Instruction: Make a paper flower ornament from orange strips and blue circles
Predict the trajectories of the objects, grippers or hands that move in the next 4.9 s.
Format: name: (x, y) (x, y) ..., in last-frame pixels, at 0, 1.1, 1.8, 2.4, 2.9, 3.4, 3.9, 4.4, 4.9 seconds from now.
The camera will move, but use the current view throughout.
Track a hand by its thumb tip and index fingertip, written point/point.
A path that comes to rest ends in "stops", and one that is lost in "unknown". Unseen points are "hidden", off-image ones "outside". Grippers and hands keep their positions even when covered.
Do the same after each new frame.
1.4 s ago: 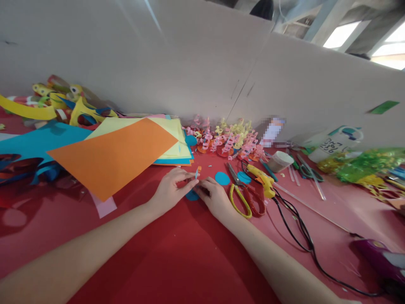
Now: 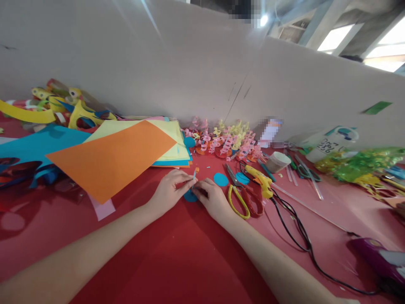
yellow hot glue gun: (261, 180) (261, 180) (261, 180) (261, 180) (261, 180) (261, 180) (252, 170) (274, 171) (293, 167)
left hand: (194, 182)/(196, 183) (195, 181)/(196, 184) (195, 182)/(198, 182) (195, 182)/(197, 181) (192, 177)/(196, 174) (178, 167)/(182, 163) (165, 164)/(166, 162) (198, 202)/(202, 202) (277, 203)/(267, 195)
right hand: (194, 190)/(190, 192) (194, 191)/(191, 191) (195, 190)/(193, 192) (194, 190)/(193, 191) (195, 192)/(193, 185) (202, 190)/(209, 190) (246, 174)/(253, 178) (276, 180)/(275, 188) (301, 175)/(298, 179)

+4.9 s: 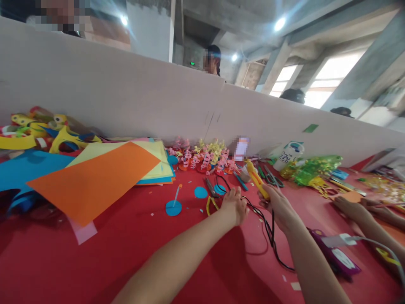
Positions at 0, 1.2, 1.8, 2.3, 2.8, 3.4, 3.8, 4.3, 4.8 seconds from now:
yellow hot glue gun: (256, 178) (264, 176) (254, 187) (247, 198) (248, 202) stops
right hand: (261, 185)/(260, 188) (266, 184)/(268, 185) (260, 196)/(260, 195) (247, 202)/(253, 200) (184, 205)/(177, 202) (197, 205)/(191, 204) (180, 206)/(177, 202) (176, 205)/(175, 209) (175, 203)/(175, 208)

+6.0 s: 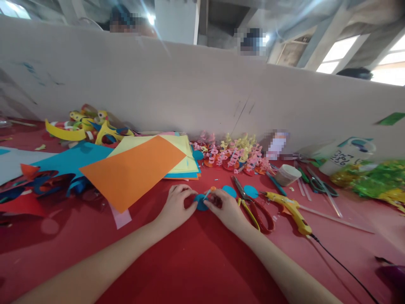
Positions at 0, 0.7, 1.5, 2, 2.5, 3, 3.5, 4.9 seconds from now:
blue paper circle with upright stick: (202, 201) (206, 194) (206, 194) (205, 193) stops
left hand: (195, 201)/(197, 196) (193, 199)/(196, 192) (201, 209)/(204, 198) (200, 208)/(203, 197) (200, 207)/(202, 195) (200, 206)/(201, 194) (200, 204)/(198, 198) (201, 207)/(204, 202)
right hand: (206, 201)/(207, 201) (210, 191)/(208, 192) (214, 190)/(211, 189) unknown

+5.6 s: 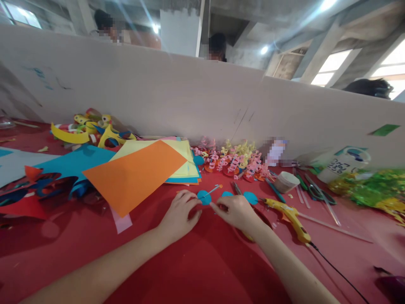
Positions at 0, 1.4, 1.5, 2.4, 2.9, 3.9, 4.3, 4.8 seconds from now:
blue paper circle with upright stick: (204, 197) (208, 199) (208, 199) (208, 200) (206, 201) (204, 202) (203, 191) (209, 182)
orange paper sheet: (134, 175) (134, 175) (134, 175) (134, 175) (134, 175) (134, 175) (131, 167) (131, 170)
left hand: (199, 210)/(204, 205) (208, 225)/(210, 205) (208, 225)/(212, 206) (208, 223)/(209, 207) (208, 223)/(210, 208) (195, 206)/(195, 207) (152, 189)/(154, 179) (141, 190)/(145, 193)
right hand: (212, 204)/(219, 212) (210, 195)/(208, 200) (210, 196)/(208, 200) (209, 197)/(208, 197) (209, 202)/(208, 199) (209, 207)/(206, 196) (207, 188)/(207, 190) (210, 182)/(210, 181)

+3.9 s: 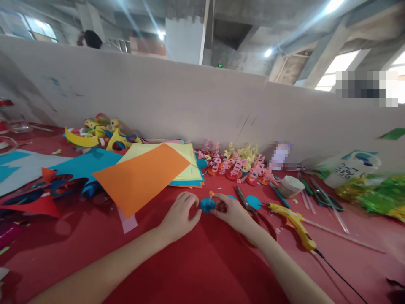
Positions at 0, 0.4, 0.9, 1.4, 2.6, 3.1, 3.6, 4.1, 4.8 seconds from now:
blue paper circle with upright stick: (208, 204) (206, 193) (212, 185) (214, 184) (207, 210) (210, 198) (214, 188) stops
orange paper sheet: (140, 177) (138, 169) (138, 172) (151, 209) (152, 219) (152, 219) (152, 219) (150, 215) (154, 218)
left hand: (198, 208)/(198, 209) (157, 191)/(159, 180) (147, 191)/(151, 195) (134, 242)/(156, 237) (200, 223)/(202, 209) (217, 189)/(211, 196) (218, 184)/(214, 180) (189, 239)/(188, 228) (183, 241)/(186, 247)
right hand: (212, 210)/(210, 199) (211, 191)/(210, 193) (213, 184)/(213, 184) (223, 203)/(225, 202) (235, 206)/(229, 204) unknown

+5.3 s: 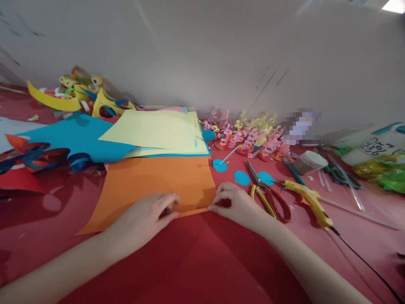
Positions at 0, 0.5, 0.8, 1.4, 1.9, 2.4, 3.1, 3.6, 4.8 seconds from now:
orange paper sheet: (154, 190) (158, 187) (157, 186) (157, 187) (158, 186) (158, 187) (159, 188) (163, 192) (168, 194)
left hand: (176, 213)/(177, 208) (179, 216)/(189, 216) (175, 218)/(191, 216) (174, 217)/(189, 215) (177, 217)/(189, 215) (177, 218)/(189, 217) (179, 220)/(192, 217) (173, 223)/(175, 222) (143, 230)/(144, 231)
right hand: (209, 207)/(215, 208) (210, 207)/(220, 206) (213, 205)/(219, 204) (199, 209)/(207, 195) (201, 209)/(206, 193) (200, 210)/(206, 196) (230, 203)/(211, 195) (198, 215)/(198, 216) (184, 230)/(166, 231)

